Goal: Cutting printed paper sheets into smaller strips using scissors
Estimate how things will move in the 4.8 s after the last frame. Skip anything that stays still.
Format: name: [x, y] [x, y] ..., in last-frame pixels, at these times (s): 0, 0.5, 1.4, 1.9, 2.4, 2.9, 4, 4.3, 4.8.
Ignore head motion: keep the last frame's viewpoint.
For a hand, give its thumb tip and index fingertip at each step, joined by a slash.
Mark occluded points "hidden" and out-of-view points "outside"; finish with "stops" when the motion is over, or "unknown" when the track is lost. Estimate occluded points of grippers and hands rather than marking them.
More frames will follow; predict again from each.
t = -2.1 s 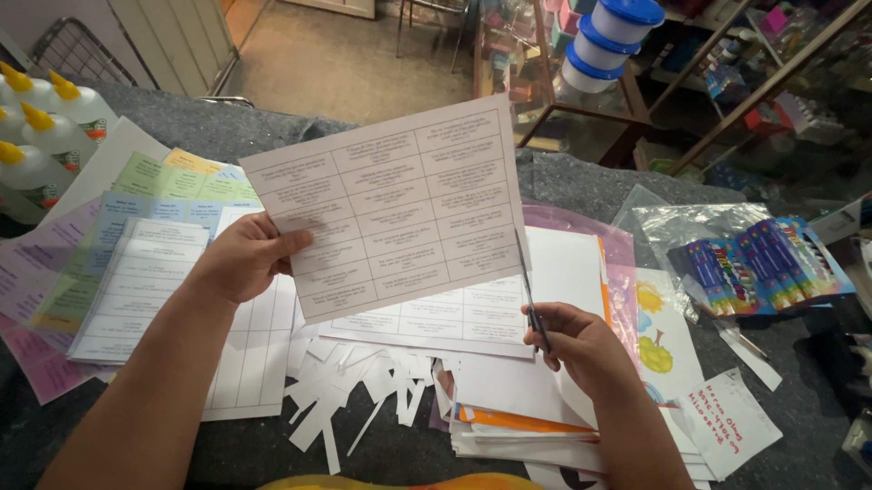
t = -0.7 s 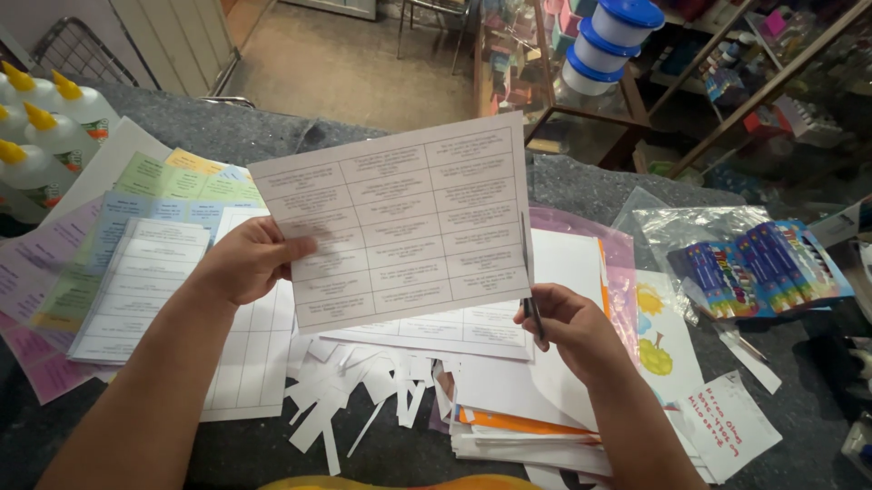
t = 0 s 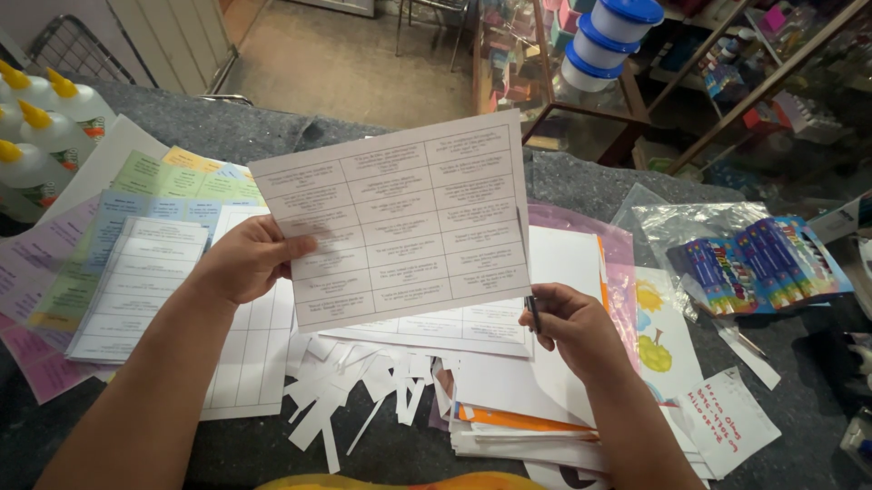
white printed grid sheet: [401, 223] [406, 242] [404, 239] [410, 261] [409, 259] [410, 264] [418, 277] [415, 290] [407, 206]
black-handled scissors: [529, 283] [531, 271] [527, 264] [533, 254] [530, 248] [532, 245] [573, 215] [425, 210] [512, 160]
left hand: [316, 243]/[328, 227] [318, 251]/[331, 238] [317, 251]/[330, 236] [318, 261]/[333, 250] [318, 261]/[333, 248] [324, 266]/[339, 256] [334, 268]/[340, 270] [343, 272]/[346, 271] [252, 249]/[346, 228]
right hand: [527, 319]/[526, 294] [525, 311]/[517, 281] [523, 302]/[519, 276] [526, 303]/[515, 264] [521, 292]/[516, 266] [518, 293]/[515, 267] [549, 247]/[590, 201] [459, 239]/[447, 188] [492, 191]/[514, 152]

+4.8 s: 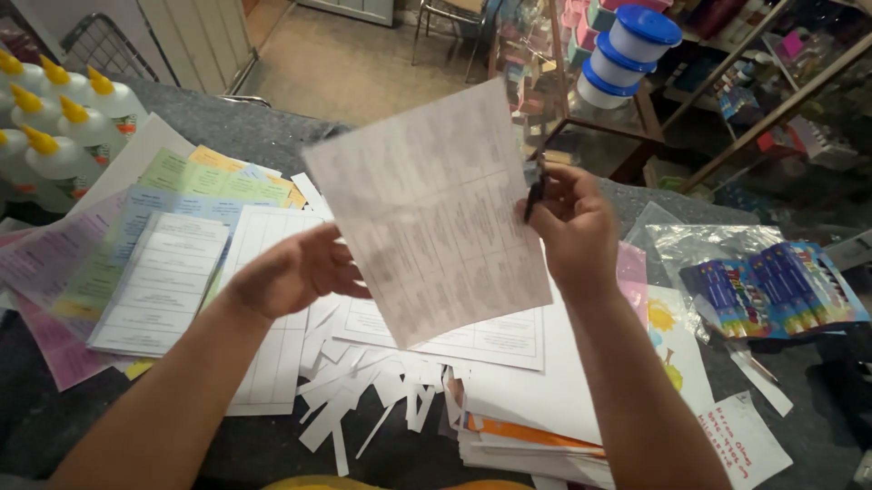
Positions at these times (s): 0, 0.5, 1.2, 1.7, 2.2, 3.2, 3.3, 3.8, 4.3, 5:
white printed grid sheet: [433, 215] [401, 201] [384, 179] [389, 185] [389, 184] [388, 183] [387, 183] [386, 181] [394, 188] [407, 207]
black-handled scissors: [537, 174] [548, 248] [503, 302] [503, 301] [503, 299] [504, 298] [504, 298] [506, 297] [507, 298] [510, 290]
left hand: [284, 250]/[372, 234] [350, 244]/[354, 235] [341, 234]/[345, 225] [344, 237]/[351, 227] [344, 237]/[351, 228] [345, 235]/[352, 227] [344, 235]/[351, 227] [343, 235]/[350, 225] [345, 239]/[351, 229] [362, 253]/[370, 244]
right hand: [516, 204]/[539, 167] [544, 278]/[547, 249] [518, 343]/[498, 320] [517, 337]/[496, 315] [514, 336]/[498, 313] [510, 335]/[500, 315] [510, 334]/[500, 314] [509, 333]/[503, 312] [506, 334]/[501, 311] [504, 326]/[503, 305]

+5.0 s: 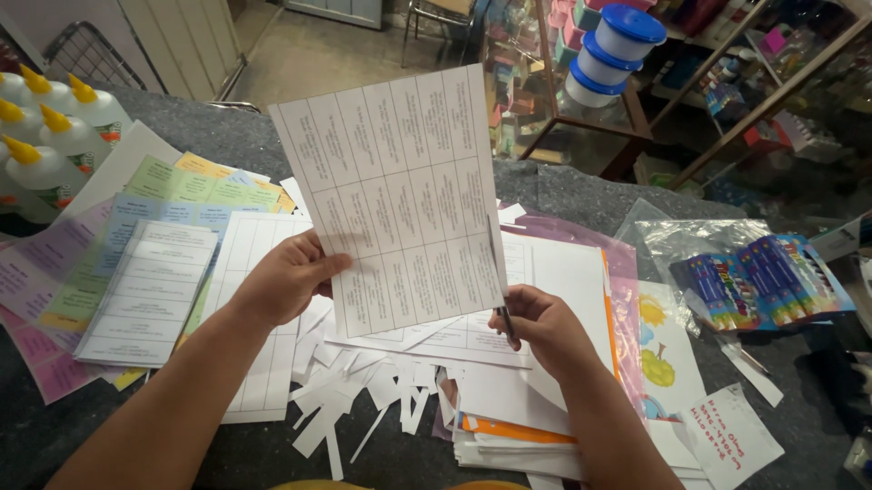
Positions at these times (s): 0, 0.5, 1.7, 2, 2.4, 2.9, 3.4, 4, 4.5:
white printed grid sheet: [395, 208] [396, 210] [414, 232] [414, 233] [426, 256] [425, 256] [429, 257] [423, 251] [422, 250]
black-handled scissors: [500, 289] [500, 287] [503, 274] [502, 272] [513, 269] [511, 270] stops
left hand: [351, 256]/[359, 247] [349, 254]/[358, 247] [358, 273]/[368, 264] [360, 273]/[370, 263] [360, 288]/[370, 283] [361, 287]/[372, 281] stops
right hand: [495, 325]/[494, 305] [497, 323]/[496, 305] [497, 313]/[493, 292] [497, 314]/[493, 291] [494, 312]/[494, 284] [494, 306]/[494, 284] [494, 312]/[498, 289] [489, 320]/[491, 293] [492, 311]/[494, 292]

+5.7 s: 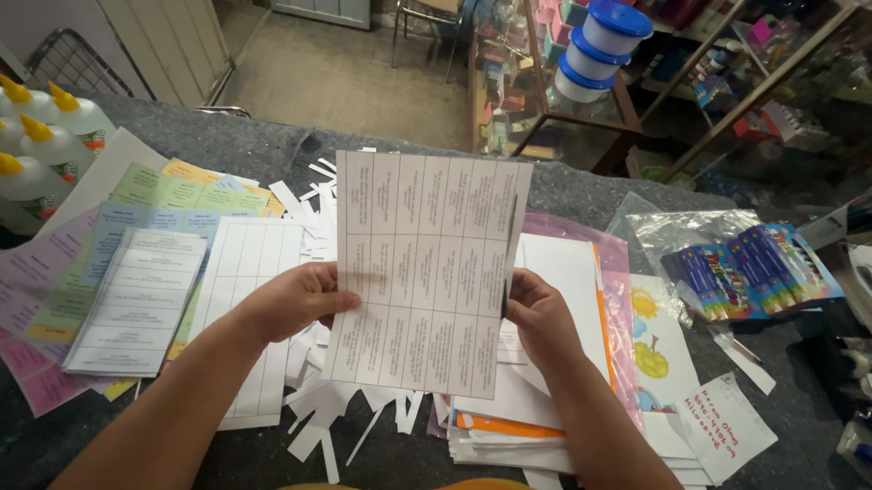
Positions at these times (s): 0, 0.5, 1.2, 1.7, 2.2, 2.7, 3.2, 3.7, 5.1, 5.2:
white printed grid sheet: [424, 272] [428, 281] [430, 288] [429, 288] [426, 283] [421, 274] [416, 272] [438, 288] [349, 196] [345, 192]
black-handled scissors: [508, 261] [516, 259] [518, 259] [519, 262] [521, 266] [524, 297] [514, 319] [514, 319] [514, 319] [504, 307]
left hand: [356, 299]/[368, 296] [360, 304]/[373, 299] [356, 310]/[369, 306] [359, 313]/[372, 309] [360, 311]/[372, 304] [359, 298]/[370, 290] [353, 269]/[353, 291] [347, 282]/[354, 281] [332, 237]/[335, 238] [325, 232]/[329, 233]
right hand: [489, 300]/[491, 280] [491, 301]/[493, 277] [497, 295]/[500, 271] [494, 293]/[497, 272] [504, 290]/[513, 272] [533, 325]/[555, 305] [548, 250]/[563, 224] [506, 235]/[513, 237] [541, 317]/[545, 305] [544, 322]/[546, 306]

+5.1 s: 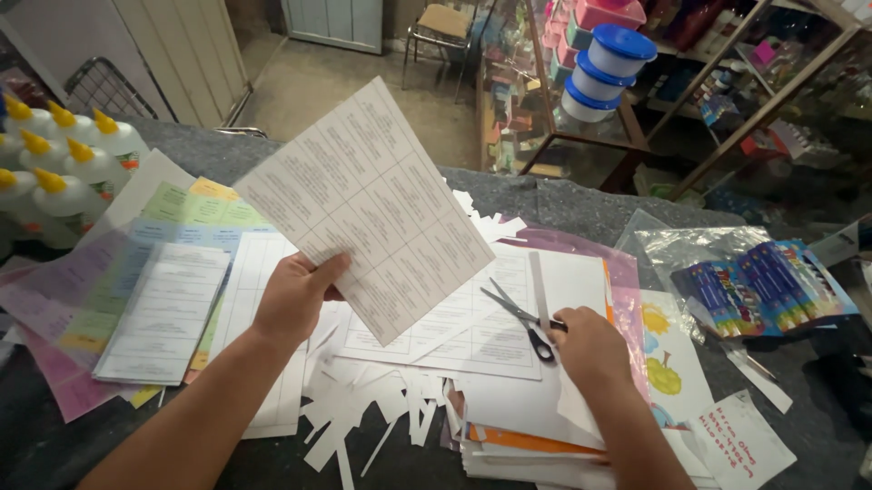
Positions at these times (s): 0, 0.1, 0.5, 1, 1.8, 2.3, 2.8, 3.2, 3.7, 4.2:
black-handled scissors: [522, 314] [520, 316] [520, 314] [521, 313] [529, 312] [541, 312] [538, 314] [534, 311] [548, 321] [601, 335]
long thin white paper strip: [541, 302] [541, 302] [539, 308] [541, 311] [539, 312] hidden hidden hidden [527, 313] [539, 329]
left hand: [352, 251]/[354, 252] [346, 246]/[348, 247] [337, 241]/[340, 246] [339, 241]/[344, 245] [339, 243]/[344, 248] [341, 244]/[345, 250] stops
right hand: [553, 331]/[557, 320] [556, 337]/[557, 321] [554, 327]/[561, 314] [544, 345]/[550, 329] [548, 354]/[553, 308] [562, 346]/[568, 314] [548, 328]/[556, 320] [532, 316]/[541, 303] [567, 341]/[563, 325] [613, 368]/[619, 345]

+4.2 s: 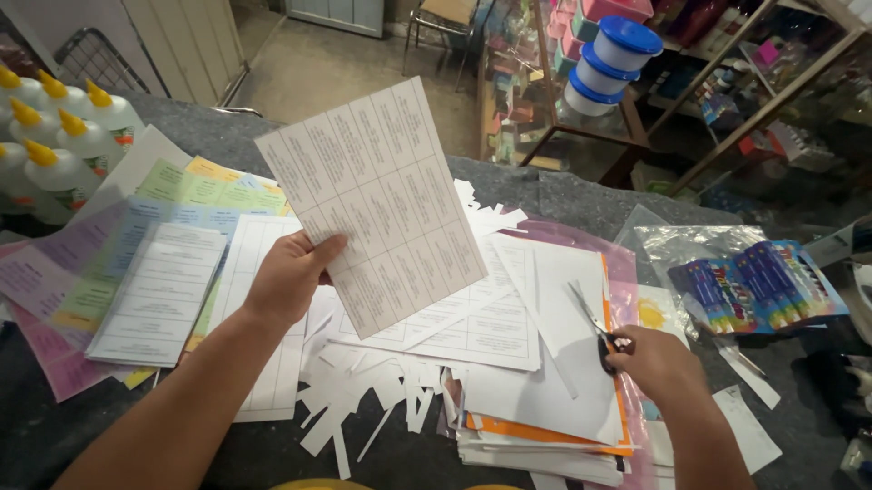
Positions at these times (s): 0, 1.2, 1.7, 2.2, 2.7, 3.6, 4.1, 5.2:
white printed grid sheet: [375, 208] [389, 219] [389, 224] [390, 224] [389, 220] [390, 227] [400, 239] [411, 258]
black-handled scissors: [597, 328] [536, 333] [504, 332] [505, 331] [509, 330] [506, 328] [500, 314] [498, 301]
left hand: [346, 232]/[350, 240] [344, 241]/[357, 238] [344, 243]/[358, 240] [346, 244]/[360, 241] [348, 243]/[361, 239] [349, 247]/[361, 246] [359, 256]/[369, 254] [367, 270]/[378, 269]
right hand: [608, 360]/[614, 338] [550, 377]/[529, 339] [533, 374]/[498, 343] [531, 370]/[499, 340] [521, 364]/[507, 339] [528, 366]/[502, 337] [506, 344]/[500, 318] [502, 340]/[483, 306]

